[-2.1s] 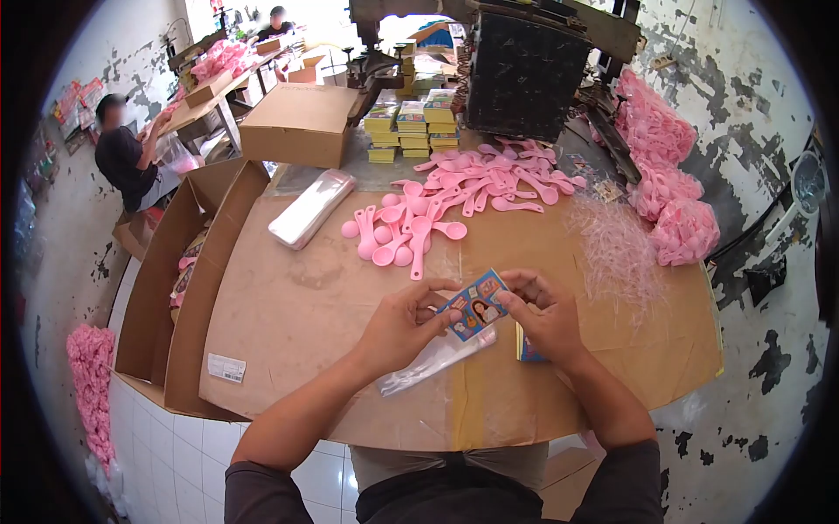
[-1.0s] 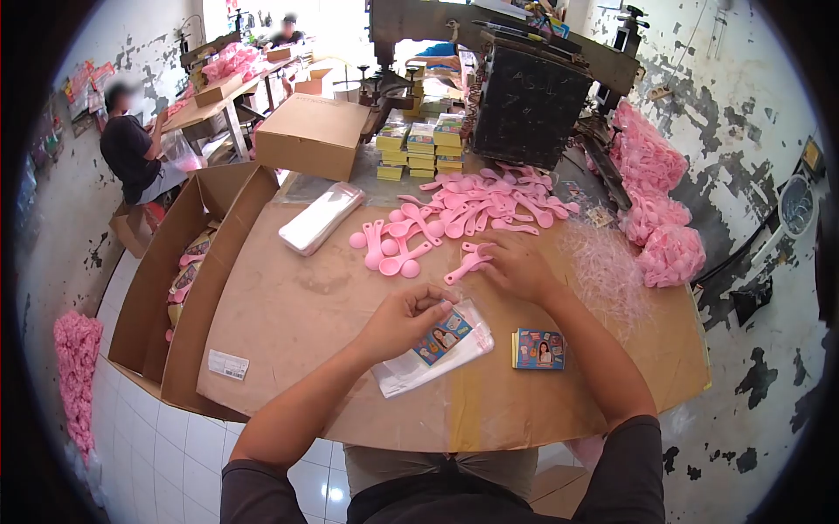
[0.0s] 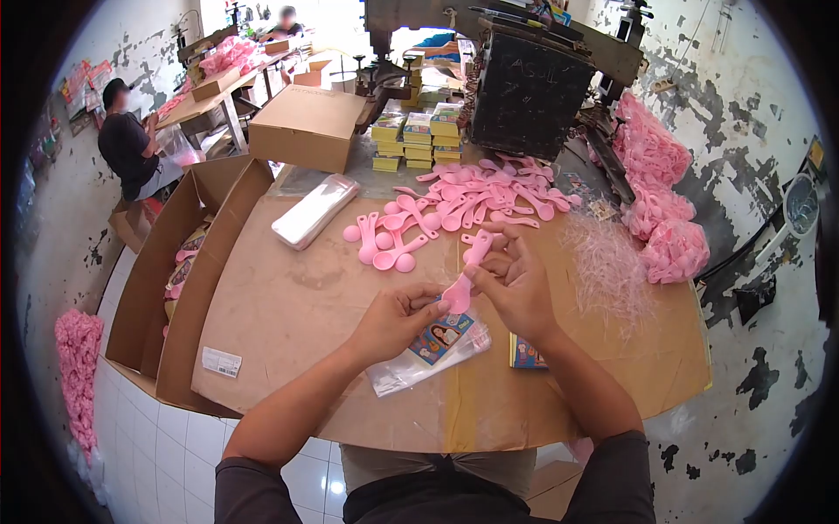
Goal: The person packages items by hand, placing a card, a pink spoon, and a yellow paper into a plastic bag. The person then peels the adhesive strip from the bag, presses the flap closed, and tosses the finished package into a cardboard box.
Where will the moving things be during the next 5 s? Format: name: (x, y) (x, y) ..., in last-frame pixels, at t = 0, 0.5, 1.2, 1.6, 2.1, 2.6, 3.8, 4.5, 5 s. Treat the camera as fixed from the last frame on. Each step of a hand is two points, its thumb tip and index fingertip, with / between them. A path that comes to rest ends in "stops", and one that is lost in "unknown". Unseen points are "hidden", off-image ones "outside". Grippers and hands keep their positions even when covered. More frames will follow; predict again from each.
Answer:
blue picture card with yellow back: (440, 334) (441, 340) (454, 336) (442, 348) (447, 356) (443, 331) (455, 322) stops
clear plastic bag: (435, 338) (435, 339) (452, 337) (442, 345) (445, 355) (443, 333) (455, 326) stops
pink plastic spoon: (468, 272) (431, 337) (444, 360) (443, 361) (441, 362) (439, 362) (449, 353) stops
left hand: (447, 303)/(456, 294) (446, 303)/(458, 291) (446, 311)/(462, 295) (442, 307)/(453, 282) (446, 325)/(447, 289) (437, 294)/(443, 269) (441, 297)/(447, 287) stops
right hand: (469, 271)/(482, 229) (466, 303)/(456, 293) (473, 296)/(462, 279) (461, 289)/(458, 277) (454, 302)/(453, 277) (629, 254)/(623, 240) (478, 299)/(469, 290) (481, 295)/(472, 286) (485, 297)/(476, 294)

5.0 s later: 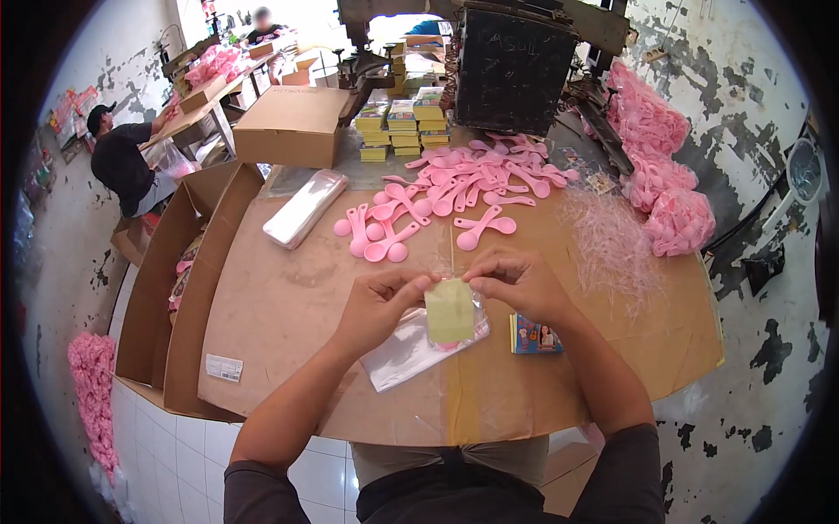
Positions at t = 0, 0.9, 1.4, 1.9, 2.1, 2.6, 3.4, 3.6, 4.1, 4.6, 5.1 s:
blue picture card with yellow back: (450, 310) (435, 276) hidden hidden hidden hidden hidden hidden hidden hidden hidden
clear plastic bag: (450, 314) (436, 282) hidden hidden hidden hidden hidden hidden hidden hidden hidden
pink plastic spoon: (448, 345) (433, 323) hidden hidden hidden hidden hidden hidden hidden hidden hidden
blue picture card with yellow back: (537, 337) (537, 337) (537, 337) (536, 315) (499, 295) (476, 264) (467, 293) (446, 308) (419, 314) (404, 302) (414, 307)
clear plastic bag: hidden hidden (422, 335) (426, 337) (413, 330) (412, 320) (418, 330) (423, 338) (416, 326) (405, 317) (414, 319)
pink plastic spoon: (478, 228) (478, 228) (478, 228) (478, 228) (478, 228) (478, 228) (478, 228) (478, 228) (478, 228) (465, 226) (459, 262)
pink plastic spoon: (486, 224) (486, 224) (486, 224) (486, 224) (486, 224) (486, 224) (486, 224) (486, 224) (486, 224) (486, 249) (475, 260)
left hand: (425, 287)/(435, 278) (418, 284)/(422, 270) (346, 231)/(346, 218) (430, 308)/(424, 294) (424, 298)/(422, 287) (430, 290)/(426, 269) (437, 304)/(433, 272) (444, 314)/(443, 277) (433, 297)/(434, 274) (422, 285)/(422, 265) (428, 290)/(434, 274)
right hand: (477, 282)/(468, 279) (487, 271)/(475, 254) (533, 323)/(528, 303) (537, 304)/(537, 292) (499, 289)/(497, 273) (485, 269)/(482, 239) (482, 291)/(468, 264) (464, 304)/(451, 271) (483, 261)/(472, 248) (489, 228)/(486, 223) (482, 234)/(485, 229)

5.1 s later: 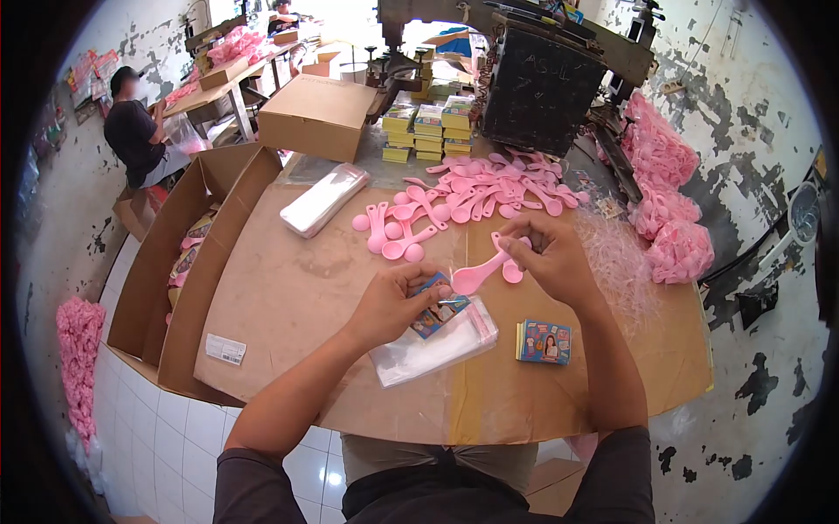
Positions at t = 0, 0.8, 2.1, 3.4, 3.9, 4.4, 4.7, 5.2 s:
blue picture card with yellow back: (438, 305) (439, 327) (456, 329) (439, 334) (435, 295) (445, 296) (446, 301) (453, 302)
clear plastic bag: (430, 318) (435, 332) (455, 327) (438, 333) (435, 297) (445, 300) (445, 305) (452, 308)
pink plastic spoon: (488, 266) (480, 272) (443, 363) (425, 366) (430, 324) (446, 330) (446, 334) (455, 336)
left hand: (448, 291)/(453, 277) (453, 294)/(458, 283) (443, 304)/(461, 274) (445, 294)/(448, 260) (421, 258)/(430, 255) (429, 268)/(436, 261) (431, 269)/(435, 266) (436, 276)/(439, 269)
right hand: (505, 243)/(507, 239) (500, 237)/(503, 229) (468, 261)/(470, 252) (473, 249)/(478, 242) (624, 249)/(626, 221) (461, 275)/(453, 260) (468, 277)/(457, 270) (473, 273)/(463, 270)

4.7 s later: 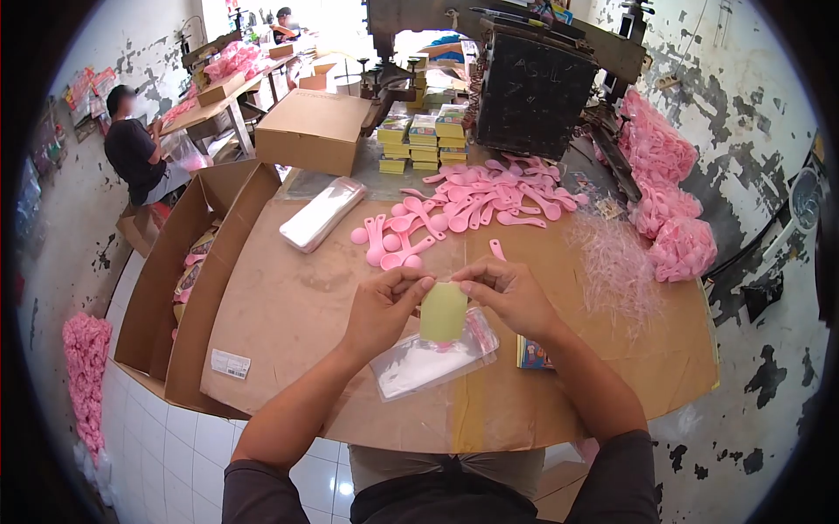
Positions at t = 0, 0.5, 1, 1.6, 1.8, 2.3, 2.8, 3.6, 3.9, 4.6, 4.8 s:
blue picture card with yellow back: (443, 312) (450, 313) (452, 316) (448, 321) (450, 319) (447, 307) (349, 265) hidden hidden hidden hidden
clear plastic bag: (443, 316) (450, 318) (451, 320) (448, 324) (450, 323) (447, 313) (353, 271) hidden hidden hidden hidden
pink plastic spoon: (444, 345) (453, 347) (453, 345) (449, 355) (449, 354) (446, 342) (373, 308) hidden hidden hidden hidden
blue picture card with yellow back: (535, 355) (535, 355) (535, 355) (535, 355) (535, 355) (535, 355) (535, 355) (546, 342) (525, 318) (524, 315) (529, 308)
stack of blue picture cards: (534, 356) (534, 356) (534, 356) (534, 356) (534, 356) (534, 356) (534, 356) (544, 343) (524, 320) stops
stack of clear plastic bags: (434, 359) (434, 359) (434, 359) (434, 359) (434, 359) (434, 359) (434, 359) (444, 349) (428, 328) (420, 340) (420, 340)
left hand: (427, 281)/(432, 278) (432, 288)/(436, 280) (425, 294)/(434, 283) (430, 291)/(435, 286) (432, 293)/(435, 284) (425, 284)/(428, 272) (327, 279)/(331, 270) (456, 374)/(465, 295) (444, 349)/(448, 276) (429, 311)/(427, 298) (427, 306)/(425, 299)
right hand: (465, 287)/(454, 281) (470, 283)/(460, 280) (475, 289)/(464, 282) (474, 296)/(467, 289) (475, 296)/(468, 287) (461, 318)/(448, 292) (516, 312)/(509, 286) (554, 373)/(546, 320) (537, 344)/(527, 299) (534, 314)/(529, 294) (541, 302)/(539, 284)

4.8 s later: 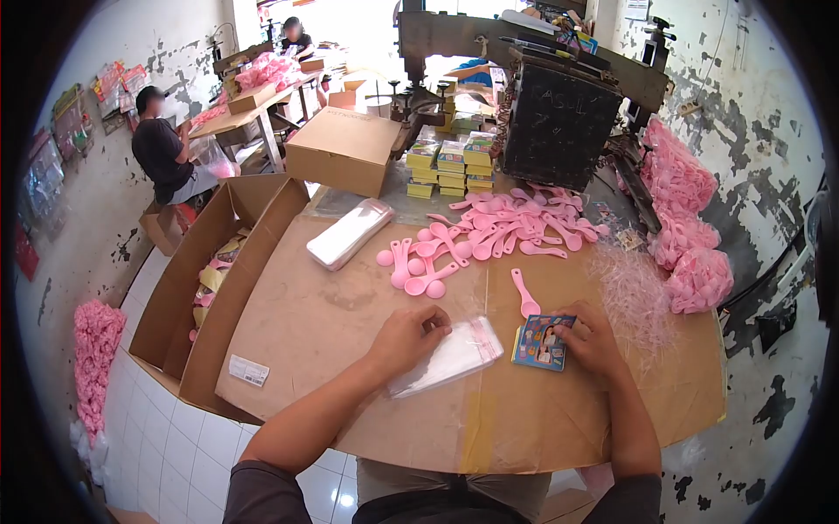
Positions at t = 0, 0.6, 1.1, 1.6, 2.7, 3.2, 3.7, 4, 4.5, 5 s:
blue picture card with yellow back: (545, 338) (473, 373) (504, 302) (474, 330) (451, 351) (456, 354) (446, 347) (456, 345) (461, 354) (452, 357)
clear plastic bag: (446, 355) (434, 349) (438, 338) (446, 356) (445, 356) (450, 359) (444, 357) (453, 358) (459, 355) (451, 356)
pink plastic spoon: (524, 293) (524, 293) (524, 293) (524, 293) (475, 291) (480, 298) (434, 371) (441, 379) (420, 383) (424, 379)
left hand: (447, 331)/(446, 324) (440, 316)/(440, 315) (451, 316)/(445, 294) (464, 334)/(465, 307) (458, 324)/(464, 308) (464, 330)/(471, 317) (452, 318)/(465, 313) (452, 323)/(466, 312) (456, 337)/(473, 312) (449, 320)/(462, 301)
right hand: (557, 332)/(557, 315) (487, 359)/(480, 350) (514, 301)/(513, 282) (492, 318)/(491, 309) (486, 282)/(489, 242) (491, 286)/(500, 246) (487, 303)/(469, 295) (470, 346)/(460, 335) (476, 316)/(478, 303) (481, 293)/(482, 277)

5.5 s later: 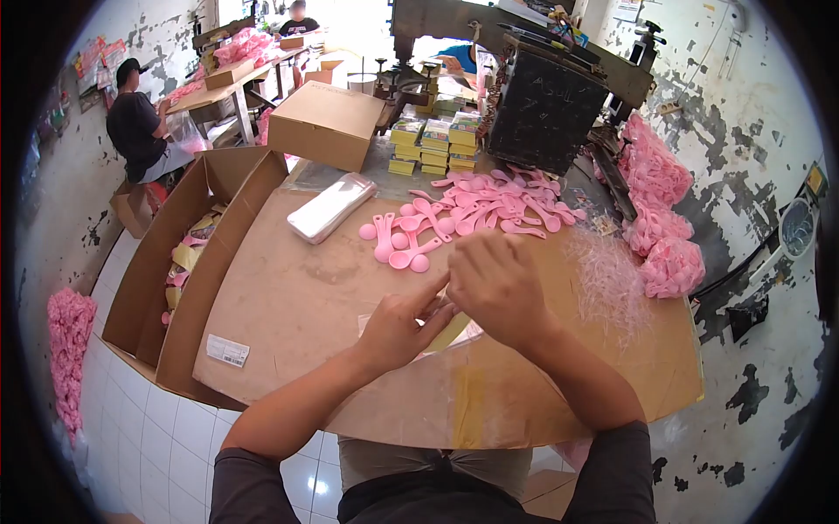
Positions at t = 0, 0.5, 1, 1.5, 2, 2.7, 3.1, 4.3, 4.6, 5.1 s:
blue picture card with yellow back: (448, 331) (449, 310) (451, 318) (462, 314) (467, 316) (464, 297) (230, 179) hidden hidden hidden
clear plastic bag: (447, 331) (446, 312) (450, 317) (461, 317) (467, 320) (464, 301) (233, 179) hidden hidden hidden
pink plastic spoon: (439, 336) (438, 333) (440, 347) (449, 343) (455, 352) (458, 331) hidden hidden hidden hidden
blue picture card with yellow back: (521, 325) (521, 325) (521, 325) (521, 325) (521, 325) (521, 325) (521, 325) (497, 306) (496, 313) (501, 312)
left hand: (450, 307)/(448, 267) (439, 278)/(442, 251) (438, 280)/(445, 260) (446, 290)/(453, 282) (439, 288)/(451, 279) (448, 286)/(452, 258) (269, 195)/(280, 182) (442, 308)/(441, 302) (433, 300)/(431, 293) (436, 289)/(434, 289)
right hand: (463, 275)/(465, 260) (631, 255)/(633, 243) (466, 309)/(458, 279) (481, 293)/(474, 285) (495, 290)/(483, 285) (484, 304)/(474, 275) (524, 291)/(522, 263) (500, 311)/(495, 303) (498, 320)/(493, 305) (505, 318)/(495, 302)

